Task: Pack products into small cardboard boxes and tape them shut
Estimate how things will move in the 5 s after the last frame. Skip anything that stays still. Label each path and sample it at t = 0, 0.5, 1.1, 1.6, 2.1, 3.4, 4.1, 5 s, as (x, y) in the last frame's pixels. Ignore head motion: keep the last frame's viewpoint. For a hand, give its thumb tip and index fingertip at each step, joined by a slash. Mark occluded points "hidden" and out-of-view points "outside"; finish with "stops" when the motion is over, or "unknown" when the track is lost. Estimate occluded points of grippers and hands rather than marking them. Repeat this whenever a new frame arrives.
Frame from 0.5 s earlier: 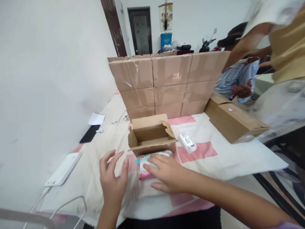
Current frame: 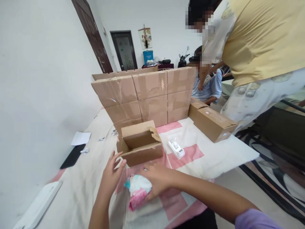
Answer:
small cardboard box: (140, 145) (147, 175) (150, 162) (147, 162) (150, 151) (147, 148) (147, 148) hidden
pink and white soft packet: (139, 191) (135, 147) (147, 160) (146, 163) (151, 153) hidden hidden hidden
left hand: (125, 159)/(123, 154) (128, 180)/(127, 177) (128, 189)/(129, 184) (127, 192)/(132, 180) (131, 167)/(118, 153) (142, 162)/(138, 149) (142, 161)/(138, 150) unknown
right hand: (146, 204)/(135, 176) (147, 172)/(140, 128) (154, 168)/(144, 149) (153, 161)/(150, 159) (166, 150)/(165, 133) (178, 144)/(179, 149) (179, 147)/(183, 150) (180, 150)/(186, 158)

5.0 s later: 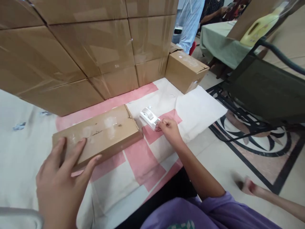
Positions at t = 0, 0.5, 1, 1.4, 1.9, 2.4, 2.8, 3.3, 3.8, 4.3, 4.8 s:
small cardboard box: hidden hidden (100, 142) (99, 148) (100, 148) (101, 141) (102, 141) (107, 135) (104, 136) (98, 138) (97, 138)
strip of clear tape: hidden (159, 126) (153, 136) (138, 186) (76, 184) (87, 133) hidden hidden hidden hidden hidden
small white label: hidden hidden hidden hidden hidden hidden hidden hidden (146, 118) (140, 133) (135, 133)
right hand: (157, 122)/(165, 129) (159, 123)/(165, 130) (151, 142)/(160, 146) (140, 190)/(140, 186) (122, 135)/(112, 109) (122, 133)/(114, 105) (121, 136)/(112, 114) (151, 105)/(150, 106) (144, 118)/(147, 119) (139, 133)/(141, 133) (135, 134)/(137, 134)

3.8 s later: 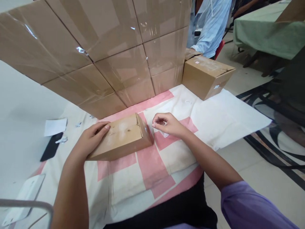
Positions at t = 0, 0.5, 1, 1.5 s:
small cardboard box: (122, 137) (117, 138) (117, 139) (118, 147)
small white label: (154, 125) (148, 138) (145, 138) (143, 149)
right hand: (152, 125)/(154, 126) (147, 138)/(149, 138) (145, 139)/(147, 139) (141, 150)/(146, 138)

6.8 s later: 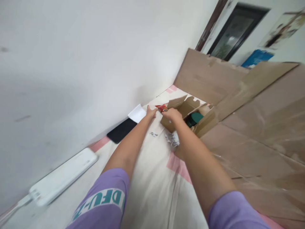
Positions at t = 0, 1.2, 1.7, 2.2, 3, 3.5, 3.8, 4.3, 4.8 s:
small cardboard box: (183, 113) (175, 108) (156, 103) outside outside outside outside outside outside
red snack packet: (161, 107) hidden (120, 118) outside outside outside outside outside hidden
left hand: (158, 106)/(154, 106) (162, 101)/(166, 103) (130, 186)/(126, 156) outside unknown
right hand: (161, 113)/(168, 113) (161, 112)/(163, 112) (156, 195)/(161, 177) unknown

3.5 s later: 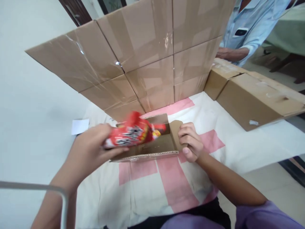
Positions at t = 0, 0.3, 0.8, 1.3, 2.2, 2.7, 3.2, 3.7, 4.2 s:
small cardboard box: (152, 140) (143, 141) (141, 142) (143, 143) (140, 147) (141, 148) (138, 149) stops
red snack packet: (135, 134) (143, 141) stops
white tape dispenser: hidden (180, 134) hidden hidden (183, 136) (184, 138) (182, 137) (186, 139) (188, 141)
left hand: (127, 146)/(122, 136) (121, 145)/(118, 131) (128, 154)/(102, 137) (138, 163)/(136, 146) stops
right hand: (184, 148)/(183, 148) (181, 146)/(183, 132) (164, 141)/(166, 116) (168, 141)/(158, 137) (188, 136)/(188, 141) (185, 137)/(188, 143) (184, 136)/(188, 143) (186, 138)/(189, 144) (192, 145)/(201, 157)

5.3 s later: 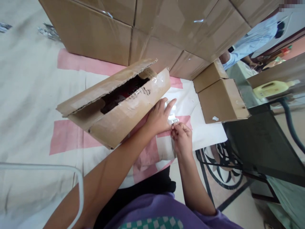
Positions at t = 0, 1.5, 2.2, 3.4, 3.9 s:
small cardboard box: (117, 102) (117, 102) (117, 102) (111, 99) (110, 99)
white tape dispenser: (172, 117) (172, 120) (201, 113) stops
strip of clear tape: (174, 125) (180, 124) (165, 140) (124, 84) (124, 79)
left hand: (174, 121)/(174, 100) (182, 125)/(182, 121) (163, 127)/(170, 132) (129, 89)/(92, 22) (120, 66)/(113, 73)
right hand: (174, 124)/(179, 134) (178, 129)/(174, 132) (172, 104)/(195, 77) (149, 88)/(136, 86) (149, 90)/(136, 87)

